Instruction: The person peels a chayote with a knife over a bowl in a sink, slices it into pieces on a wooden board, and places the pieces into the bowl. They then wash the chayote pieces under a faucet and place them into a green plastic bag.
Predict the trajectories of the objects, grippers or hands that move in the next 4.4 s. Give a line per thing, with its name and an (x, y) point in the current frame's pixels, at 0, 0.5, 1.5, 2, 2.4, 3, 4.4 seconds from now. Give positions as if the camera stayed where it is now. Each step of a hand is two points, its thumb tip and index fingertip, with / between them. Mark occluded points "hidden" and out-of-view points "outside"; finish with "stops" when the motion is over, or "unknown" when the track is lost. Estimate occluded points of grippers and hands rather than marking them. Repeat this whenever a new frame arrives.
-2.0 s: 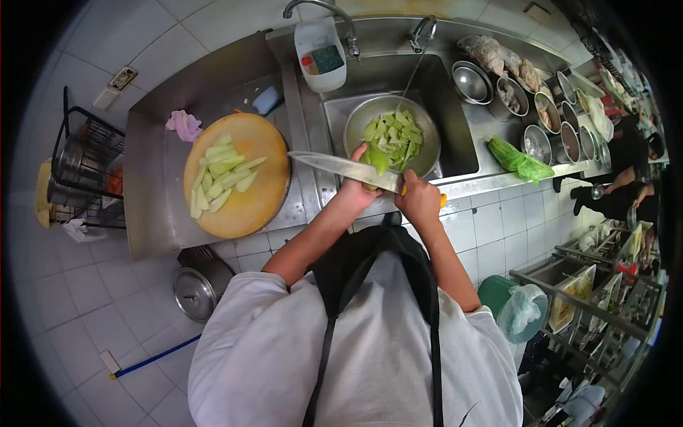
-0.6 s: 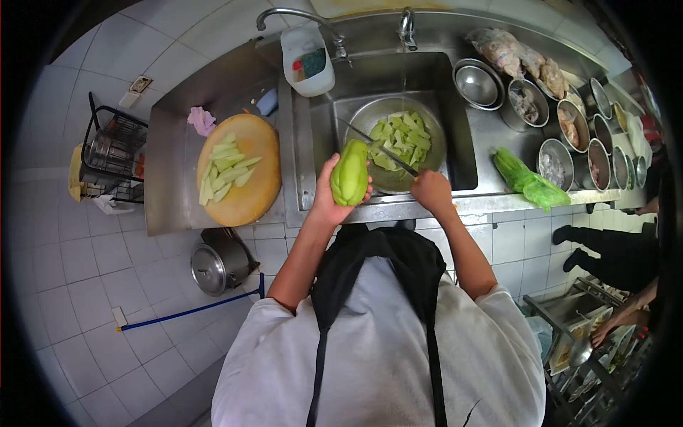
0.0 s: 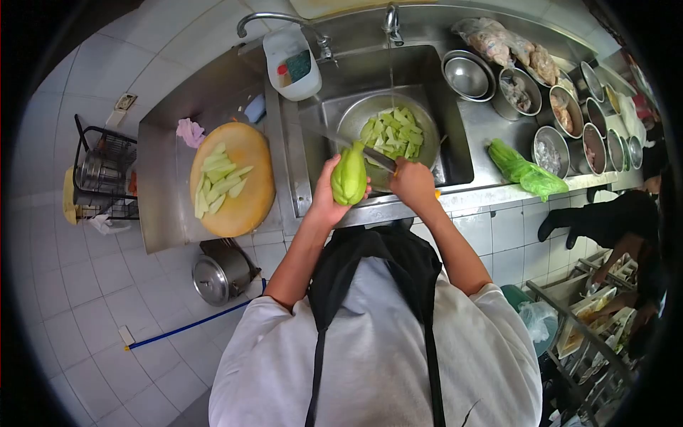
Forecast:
green chayote: (349, 175) (343, 167) (351, 157) (351, 158) (344, 168) (354, 175) (355, 154)
large knife with yellow-orange handle: (376, 158) (358, 158) (348, 171) (350, 162) (384, 147) (358, 161) (346, 174)
left hand: (334, 156)/(361, 166) (326, 148)/(351, 150) (331, 147)/(353, 149) (329, 145)/(351, 147) (325, 151)/(354, 155) (332, 155)/(357, 156) (336, 144)/(357, 142)
right hand: (394, 175)/(400, 173) (387, 181)/(394, 179) (384, 180)/(391, 178) (382, 177)/(388, 176) (406, 172)/(411, 171) (387, 175)/(393, 174) (381, 179)/(390, 181)

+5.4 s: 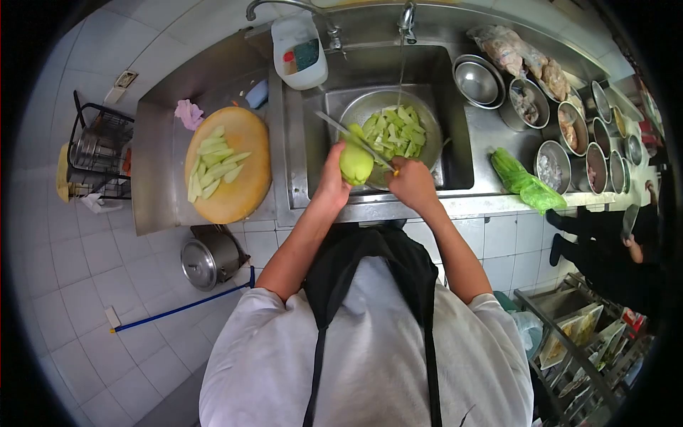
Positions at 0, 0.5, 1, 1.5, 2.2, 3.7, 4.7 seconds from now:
green chayote: (356, 160) (349, 158) (350, 149) (357, 148) (356, 145) (354, 157) (352, 137)
large knife with yellow-orange handle: (369, 149) (382, 144) (403, 155) (341, 173) (345, 156) (352, 138) (335, 163)
left hand: (339, 141)/(356, 144) (334, 140)/(359, 145) (334, 132)/(354, 138) (341, 131)/(360, 136) (342, 131)/(355, 135) (344, 133)/(356, 139) (338, 117)/(359, 127)
right hand: (390, 174)/(395, 171) (400, 165)/(406, 165) (397, 168)/(403, 170) (383, 182)/(389, 177) (382, 172)/(387, 170) (382, 162)/(389, 160) (374, 172)/(381, 170)

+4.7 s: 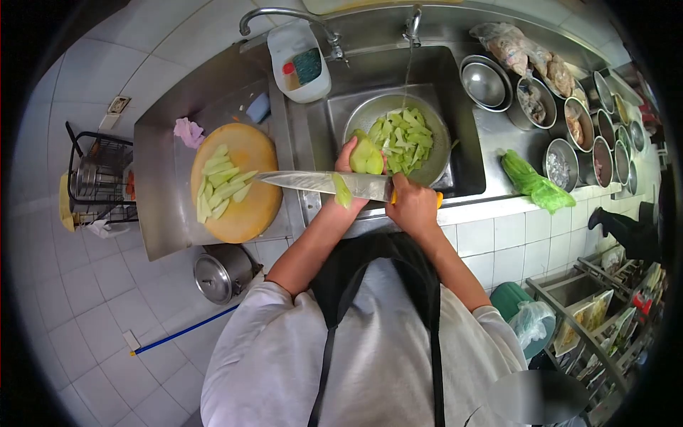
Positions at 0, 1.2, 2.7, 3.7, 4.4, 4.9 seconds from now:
green chayote: (366, 156) (366, 163) (366, 156) (362, 163) (358, 169) (359, 172)
large knife with yellow-orange handle: (351, 185) (386, 146) (354, 182) stops
left hand: (350, 136)/(372, 145) (352, 139)/(366, 144) (347, 140)/(375, 146) (345, 151)/(364, 152) (341, 155)/(362, 158) (342, 155)/(365, 158)
right hand: (391, 191)/(399, 189) (407, 178)/(410, 175) (398, 194)/(405, 190) (398, 191)/(405, 186) (397, 192)/(403, 188) (389, 194)/(394, 188)

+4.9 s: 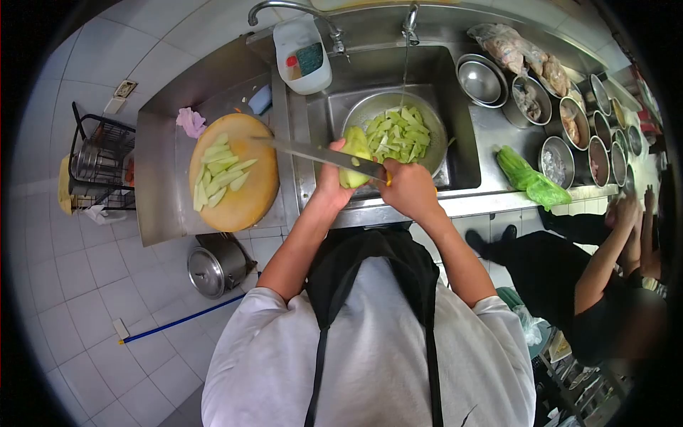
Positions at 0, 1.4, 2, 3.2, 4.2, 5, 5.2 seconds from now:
green chayote: (354, 156) (354, 161) (354, 167) (352, 163) (360, 153) (363, 144) (363, 146)
large knife with yellow-orange handle: (346, 161) (386, 143) (385, 137) (393, 134) (341, 188) (355, 159) (353, 164)
right hand: (383, 177)/(388, 173) (401, 170)/(404, 168) (408, 167)/(413, 163) (398, 174)/(400, 180) (385, 187)/(394, 185) (393, 170)/(401, 172) (392, 169)/(400, 171)

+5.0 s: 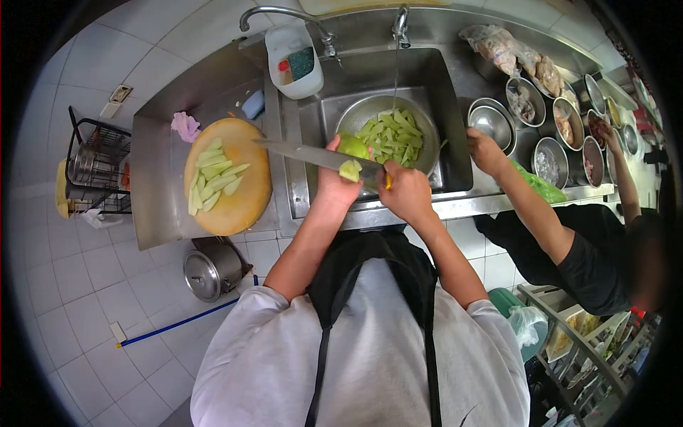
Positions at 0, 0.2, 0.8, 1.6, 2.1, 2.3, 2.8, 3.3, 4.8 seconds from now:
green chayote: (353, 148) (353, 150) (353, 150) (350, 173) (337, 171) (343, 167) (337, 172) (330, 170) (342, 174)
large knife with yellow-orange handle: (345, 163) (343, 168) (347, 162) (344, 162) (383, 142) (373, 140) (326, 216) (327, 208) (366, 153)
left hand: (333, 137)/(348, 138) (335, 138)/(349, 140) (338, 138)/(352, 138) (336, 150)/(354, 154) (323, 155)/(347, 156) (327, 152)/(350, 148) (330, 158)/(346, 156) (311, 156)/(332, 155) (324, 149)/(347, 150)
right hand: (382, 174)/(390, 176) (382, 173)/(390, 174) (386, 179)/(391, 177) (383, 176)/(390, 175) (401, 175)/(406, 174) (396, 181)/(399, 180) (370, 203)/(378, 202) (371, 196)/(376, 192) (391, 177)/(397, 174)

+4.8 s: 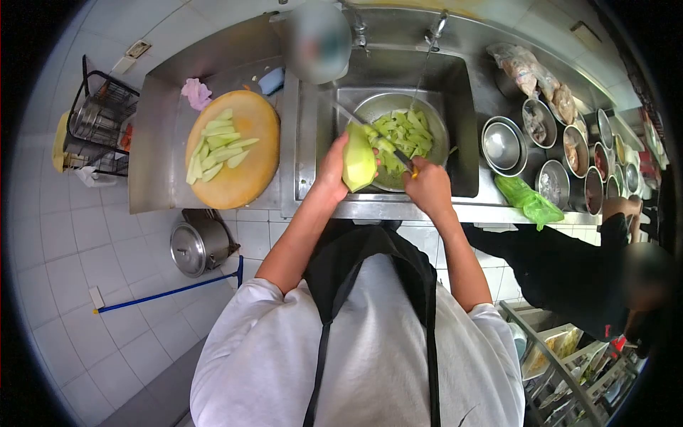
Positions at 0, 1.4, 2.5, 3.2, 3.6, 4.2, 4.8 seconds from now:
green chayote: (359, 160) (360, 147) (367, 151) (367, 162) (358, 164) (352, 174) (347, 164)
large knife with yellow-orange handle: (385, 143) (349, 174) (353, 168) (357, 157) (409, 140) (412, 117) (401, 142)
left hand: (345, 132)/(367, 138) (342, 124)/(371, 136) (355, 126)/(374, 137) (360, 129)/(381, 141) (353, 133)/(383, 151) (347, 149)/(365, 158) (359, 176)/(343, 156)
right hand: (406, 170)/(412, 169) (392, 188)/(400, 186) (396, 174)/(404, 177) (398, 173)/(405, 173) (414, 165)/(418, 165) (416, 161)/(420, 164) (409, 178)/(411, 181)

